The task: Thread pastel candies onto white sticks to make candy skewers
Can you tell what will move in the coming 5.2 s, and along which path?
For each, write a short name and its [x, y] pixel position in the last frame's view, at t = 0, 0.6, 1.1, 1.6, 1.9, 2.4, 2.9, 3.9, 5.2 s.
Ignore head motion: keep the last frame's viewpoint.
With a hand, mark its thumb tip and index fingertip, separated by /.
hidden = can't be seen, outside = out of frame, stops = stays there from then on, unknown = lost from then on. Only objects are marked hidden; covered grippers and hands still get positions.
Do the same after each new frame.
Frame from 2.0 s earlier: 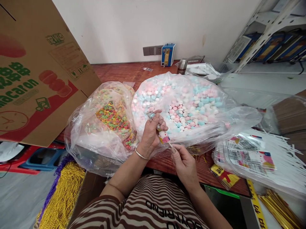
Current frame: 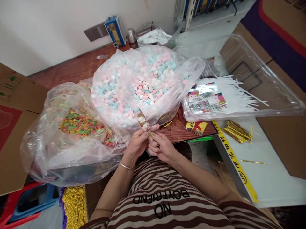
candy skewer in printed clear wrapper: [144, 123] [131, 123] [128, 122] [151, 130] [158, 129] [152, 120] [149, 119] [133, 137] hidden
gold twist tie: hidden hidden [170, 127] [171, 125] [150, 131] [150, 129] [147, 128] [138, 149] hidden
left hand: [150, 132]/[152, 132] [138, 132]/[137, 132] [134, 131]/[135, 131] [142, 135]/[146, 135] [148, 136]/[150, 137] [150, 129]/[149, 130] [148, 127]/[147, 129] [141, 134]/[145, 123] [120, 190]/[123, 190]
right hand: [150, 132]/[150, 138] [172, 122]/[174, 119] [173, 126]/[171, 125] [169, 135]/[166, 131] [155, 141]/[149, 141] [154, 131]/[153, 132] [148, 130]/[148, 124] [143, 152]/[138, 154] [120, 177]/[119, 177]

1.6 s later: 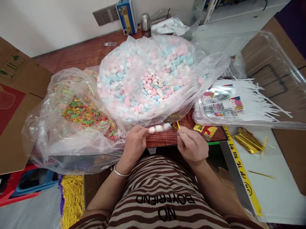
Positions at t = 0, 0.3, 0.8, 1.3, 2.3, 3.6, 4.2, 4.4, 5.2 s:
candy skewer in printed clear wrapper: [157, 129] [164, 128] [160, 118] [156, 117] [140, 135] hidden hidden hidden hidden
gold twist tie: [178, 126] [156, 130] [156, 128] [154, 126] [144, 149] hidden hidden hidden hidden
left hand: [146, 132]/[151, 133] [153, 134]/[155, 136] [157, 128]/[155, 128] [155, 125]/[154, 127] [149, 133]/[154, 121] [118, 184]/[121, 185] [155, 156]/[163, 148] [156, 151]/[163, 144] [156, 145]/[160, 141]
right hand: [175, 136]/[172, 132] [160, 140]/[153, 139] [161, 131]/[159, 131] [155, 129]/[155, 123] [150, 152]/[144, 155] [121, 174]/[119, 173] [207, 94]/[205, 91] [204, 96]/[203, 92] unknown

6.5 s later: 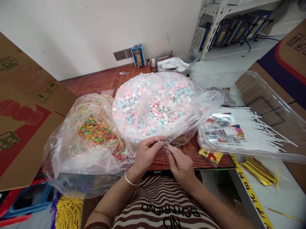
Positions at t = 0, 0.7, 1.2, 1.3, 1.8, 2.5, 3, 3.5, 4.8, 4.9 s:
white stick: [162, 142] [179, 135] [177, 136] [177, 136] [179, 136] [163, 135] [158, 140] [159, 141] [128, 149] [127, 149]
blue and white pastel candy: hidden hidden hidden hidden [167, 120] [157, 127] [152, 130] [153, 134] [126, 147] [125, 147]
left hand: [163, 142]/[164, 137] [161, 122]/[162, 121] [173, 115]/[169, 117] [171, 117]/[167, 118] [169, 123]/[166, 119] [161, 131]/[158, 126] [155, 134]/[151, 129] [156, 138]/[155, 133] [101, 131]/[105, 128] [102, 131]/[106, 128]
right hand: [169, 153]/[163, 144] [181, 140]/[177, 136] [181, 141]/[176, 137] [181, 141]/[176, 137] [182, 141]/[178, 133] [167, 143]/[161, 131] [162, 148]/[156, 137] [163, 147]/[157, 138] [128, 150]/[131, 156] [127, 150]/[130, 156]

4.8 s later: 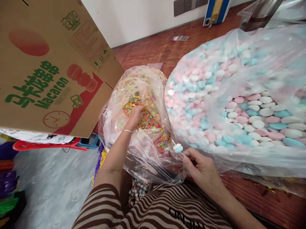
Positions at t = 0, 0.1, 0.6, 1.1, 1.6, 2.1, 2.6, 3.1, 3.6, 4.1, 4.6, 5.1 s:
white stick: [181, 153] [179, 152] [162, 132] [163, 134] [181, 146] [248, 166] [297, 174] outside [304, 178] outside [283, 171] [270, 173]
blue and white pastel candy: [178, 148] [176, 148] [159, 128] [160, 130] [178, 141] [242, 156] [294, 164] outside [300, 167] [303, 166] [279, 161] [265, 163]
green candy ring: hidden hidden [149, 115] [156, 124] [174, 136] [246, 152] [292, 156] outside [299, 159] [302, 158] [276, 153] [261, 154]
pink and white pastel candy: hidden hidden hidden hidden hidden hidden hidden hidden [261, 121] [271, 123] [267, 136] [251, 136]
left hand: [142, 113]/[147, 110] [143, 113]/[147, 111] [149, 115]/[145, 114] [155, 123]/[152, 123] [172, 134]/[168, 131] [261, 153]/[240, 145] [285, 136]/[273, 134] [247, 119]/[245, 120] [267, 126]/[260, 121] [279, 131]/[265, 123] [285, 148]/[260, 134] [265, 147]/[248, 134]
right hand: [182, 155]/[183, 162] [180, 154]/[181, 162] [165, 136]/[162, 139] [165, 138]/[162, 140] [183, 151]/[179, 154] [256, 179]/[241, 171] [301, 177]/[285, 182] outside/[295, 184] outside/[291, 185] outside/[292, 180] [293, 178]/[273, 181] [278, 179]/[263, 184]

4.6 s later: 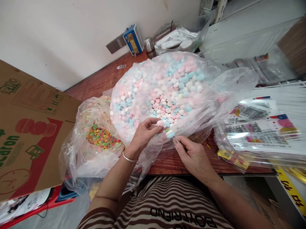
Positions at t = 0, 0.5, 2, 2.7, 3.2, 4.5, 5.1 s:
white stick: [174, 139] [168, 144] [147, 151] [127, 157] [127, 152] [128, 154] [137, 156]
blue and white pastel candy: [171, 134] [165, 139] [139, 146] [123, 153] [124, 149] [124, 150] [134, 150]
green candy ring: [168, 130] [162, 134] [136, 142] [120, 150] [121, 147] [122, 148] [132, 146]
pink and white pastel candy: [160, 123] [155, 126] [133, 137] [116, 148] [118, 144] [118, 145] [127, 143]
orange candy ring: hidden hidden hidden hidden hidden [113, 142] [125, 139]
left hand: [165, 127]/[161, 122] [160, 130]/[157, 124] [129, 131]/[136, 134] [106, 146]/[115, 141] [106, 137]/[108, 137] [113, 143]/[113, 141] [123, 138]/[125, 134]
right hand: [176, 142]/[174, 148] [170, 146]/[169, 153] [149, 156]/[153, 160] [125, 160]/[133, 161] [125, 155]/[132, 159] [128, 156]/[133, 161] [138, 159]/[140, 166]

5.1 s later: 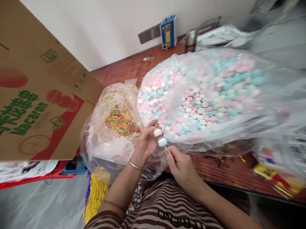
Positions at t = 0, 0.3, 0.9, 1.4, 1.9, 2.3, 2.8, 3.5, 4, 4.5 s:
white stick: [166, 149] [179, 147] [203, 140] [231, 148] [234, 149] [233, 149] [235, 149] [235, 149] [231, 149] [232, 148]
blue and white pastel candy: [163, 142] [177, 140] [199, 133] [228, 142] [231, 142] [229, 142] [231, 143] [231, 142] [228, 142] [228, 141]
green candy ring: [160, 138] [175, 135] [197, 129] [225, 137] [229, 137] [226, 137] [228, 137] [228, 137] [225, 137] [225, 136]
pink and white pastel candy: [158, 133] [173, 130] [195, 124] [223, 130] [225, 131] [224, 130] [225, 131] [225, 131] [223, 131] [222, 130]
orange candy ring: [156, 129] [169, 126] [194, 120] [220, 125] [223, 127] [221, 126] [223, 126] [223, 126] [220, 126] [220, 126]
left hand: [157, 127]/[157, 123] [174, 120]/[176, 126] [189, 107]/[193, 109] [185, 107]/[187, 108] [200, 108]/[201, 107] [200, 112]/[200, 109] [197, 112]/[204, 108] [203, 111]/[199, 109] [206, 108]/[202, 106] [202, 111]/[204, 108]
right hand: [168, 152]/[168, 160] [182, 150]/[178, 155] [203, 140]/[201, 149] [232, 149]/[227, 156] [236, 150]/[228, 156] [234, 149]/[228, 156] [235, 150]/[229, 156] [235, 150]/[231, 157] [231, 148]/[227, 155] [231, 148]/[227, 155]

